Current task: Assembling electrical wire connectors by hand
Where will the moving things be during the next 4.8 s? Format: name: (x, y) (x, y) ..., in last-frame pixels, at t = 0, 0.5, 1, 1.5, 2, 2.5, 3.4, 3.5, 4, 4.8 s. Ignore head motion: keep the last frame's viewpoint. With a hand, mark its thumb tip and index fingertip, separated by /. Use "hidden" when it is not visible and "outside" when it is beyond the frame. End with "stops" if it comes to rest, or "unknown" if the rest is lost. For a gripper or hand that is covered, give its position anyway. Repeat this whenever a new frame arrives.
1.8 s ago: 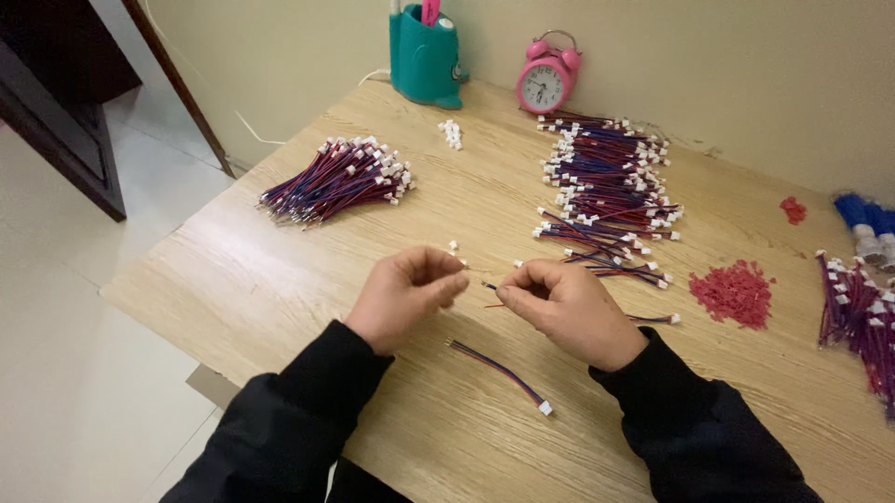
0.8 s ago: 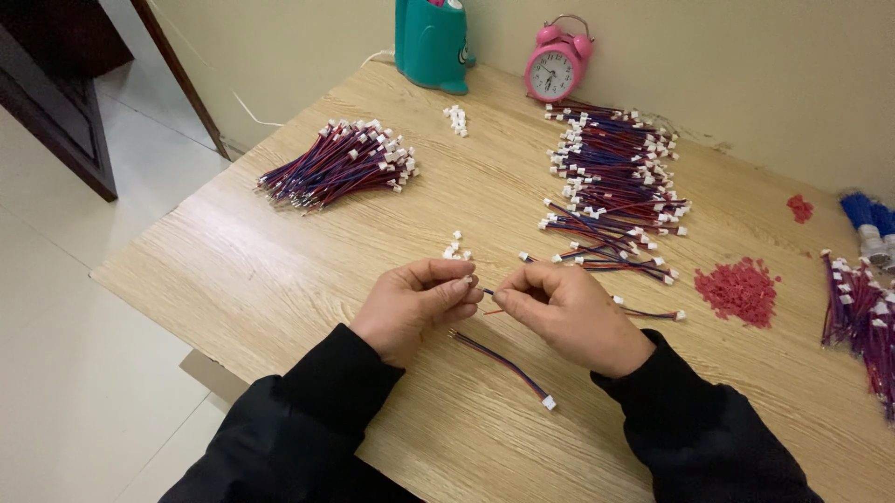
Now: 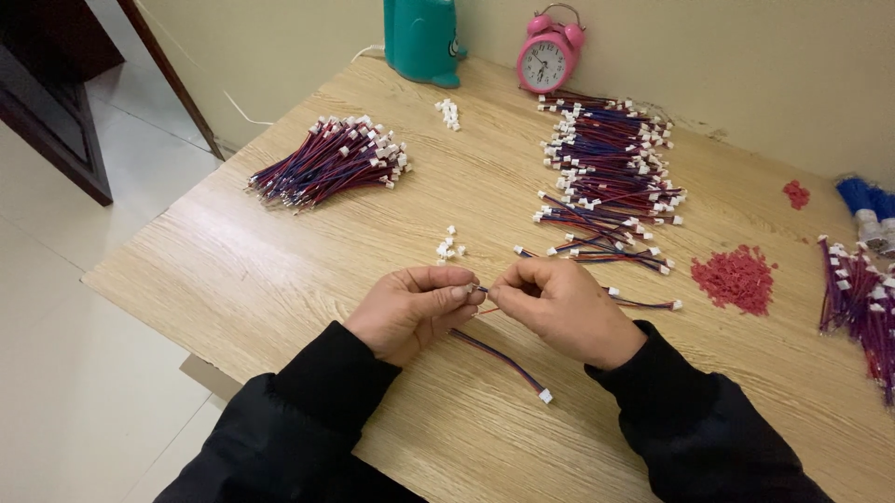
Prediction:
right hand: (496, 299)/(494, 304) (495, 300)/(495, 303) (492, 298)/(496, 301) (497, 299)/(506, 302) (493, 298)/(499, 301) (495, 293)/(500, 299) (489, 293)/(494, 299) (489, 292)/(494, 299) (481, 299)/(476, 295) (495, 290)/(501, 297)

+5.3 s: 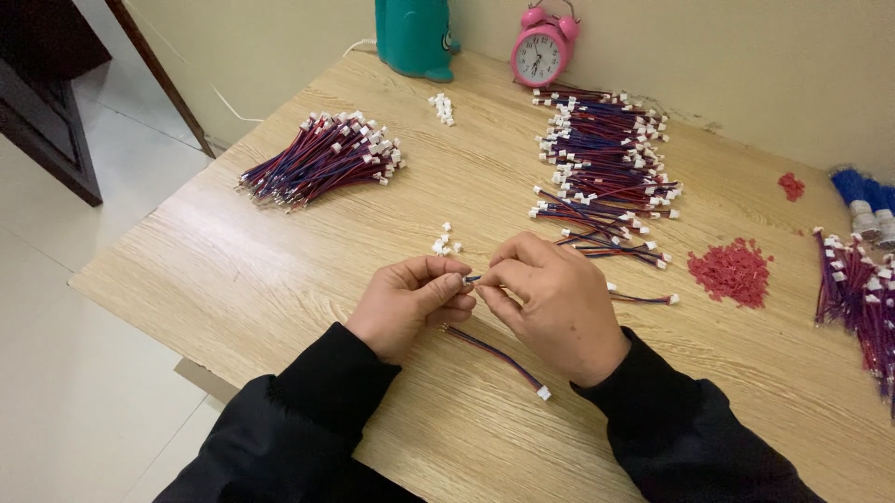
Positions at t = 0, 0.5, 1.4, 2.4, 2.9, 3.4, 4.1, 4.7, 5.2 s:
red and blue wire harness with white plug: (524, 282) (523, 279) (581, 257) stops
red and blue wire harness with white plug: (501, 354) (501, 354) (505, 357) (459, 296) (464, 299) (485, 296) (516, 286) stops
small white connector housing: (464, 279) (465, 277) (537, 234) stops
left hand: (460, 279)/(465, 272) (459, 278)/(466, 269) (524, 369)/(515, 356) (503, 296)/(505, 293) (482, 304)/(488, 298) (443, 301)/(446, 298) (460, 280)/(462, 276) (463, 274)/(466, 275) (466, 272)/(469, 278)
right hand: (486, 284)/(494, 292) (481, 282)/(487, 287) (562, 252)/(562, 243) (510, 308)/(502, 275) (520, 312)/(511, 283) (524, 301)/(518, 264) (490, 283)/(491, 299) (484, 272)/(480, 283) (479, 276)/(476, 285)

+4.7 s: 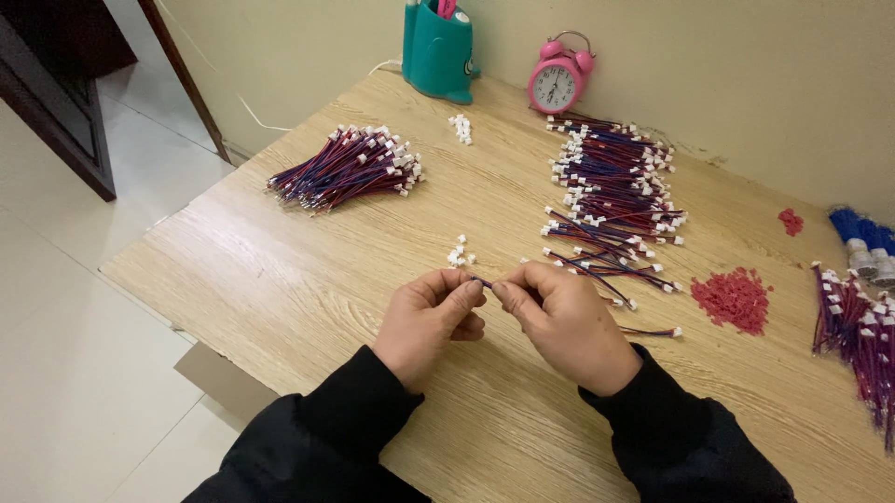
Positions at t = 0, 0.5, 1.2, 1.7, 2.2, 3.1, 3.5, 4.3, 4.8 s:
left hand: (478, 285)/(480, 286) (481, 282)/(483, 289) (480, 277)/(481, 283) (465, 274)/(467, 280) (461, 276)/(462, 283) (466, 293)/(469, 292) (455, 258)/(451, 239) (470, 281)/(475, 272) (473, 286)/(481, 277)
right hand: (500, 283)/(495, 293) (495, 286)/(492, 295) (491, 284)/(488, 297) (495, 284)/(492, 294) (496, 280)/(490, 282) (484, 301)/(480, 298) (515, 284)/(512, 283) (513, 293)/(509, 295) (510, 291)/(506, 296)

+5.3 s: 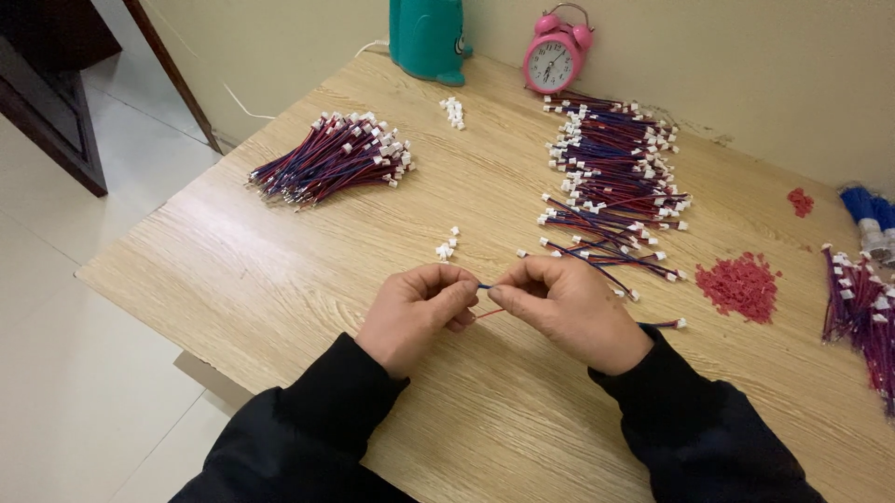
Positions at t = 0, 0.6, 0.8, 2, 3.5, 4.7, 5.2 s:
red and blue wire harness with white plug: (531, 291) (533, 287) (534, 288) (532, 294) (526, 279) (530, 283) (592, 264)
small white connector housing: (474, 285) (470, 283) (470, 285) (478, 293) (469, 280) (472, 284) (544, 242)
left hand: (473, 286)/(475, 284) (462, 280)/(472, 272) (463, 284)/(473, 273) (472, 293)/(479, 283) (462, 277)/(471, 270) (466, 282)/(474, 279) (430, 273)/(431, 243)
right hand: (500, 294)/(496, 291) (504, 288)/(499, 288) (503, 290)/(500, 291) (493, 294)/(488, 295) (499, 280)/(504, 283) (484, 285)/(493, 286) (565, 257)/(569, 252)

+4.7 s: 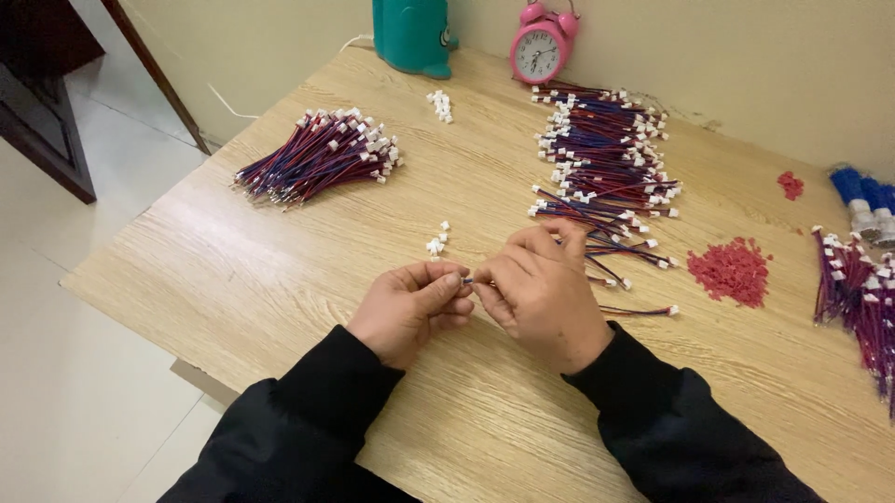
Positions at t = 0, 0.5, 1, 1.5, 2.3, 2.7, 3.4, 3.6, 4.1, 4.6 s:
red and blue wire harness with white plug: (522, 277) (582, 254) stops
small white connector housing: (464, 279) (535, 235) (534, 234) (534, 234) (534, 234) hidden hidden hidden hidden hidden
left hand: (457, 278)/(465, 275) (420, 270)/(421, 240) (437, 271)/(450, 236) (450, 251)/(456, 244) (405, 183)/(416, 163) (402, 186)/(414, 166) (401, 184)/(413, 162) (405, 190)/(414, 166) (403, 189)/(409, 167) (409, 197)/(421, 175)
right hand: (474, 281)/(484, 281) (556, 249)/(560, 244) (585, 332)/(587, 304) (509, 343)/(509, 332) (422, 211)/(429, 179) (466, 111)/(472, 112) (436, 84)/(442, 80) (414, 106)/(429, 86) (413, 74)/(415, 67) (661, 353)/(665, 312)

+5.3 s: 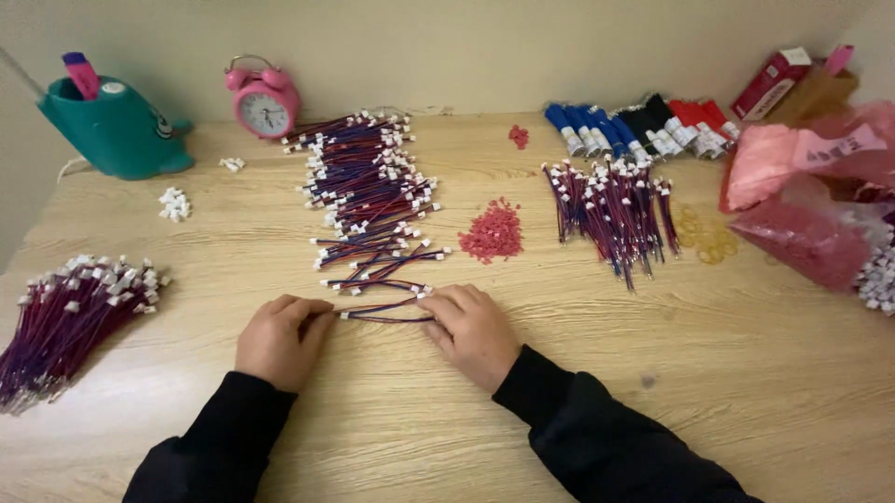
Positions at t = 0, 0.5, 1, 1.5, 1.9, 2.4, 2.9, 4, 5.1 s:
red and blue wire harness with two white plugs: (392, 320) (397, 319) (397, 319) (398, 320) (390, 278) (395, 296) (377, 305) (381, 316) (391, 320)
left hand: (331, 317)/(327, 306) (338, 312)/(337, 300) (335, 310)/(332, 297) (353, 319)/(354, 310) (354, 309)/(351, 296) (355, 307)/(359, 294) (335, 315)/(339, 305) (344, 320)/(341, 310) (346, 332)/(341, 308)
right hand: (429, 322)/(421, 303) (496, 265)/(496, 256) (486, 259)/(491, 249) (487, 257)/(494, 253) (499, 249)/(497, 242) (421, 307)/(419, 295) (349, 325)/(347, 308) (337, 332)/(332, 326) (349, 335)/(343, 324)

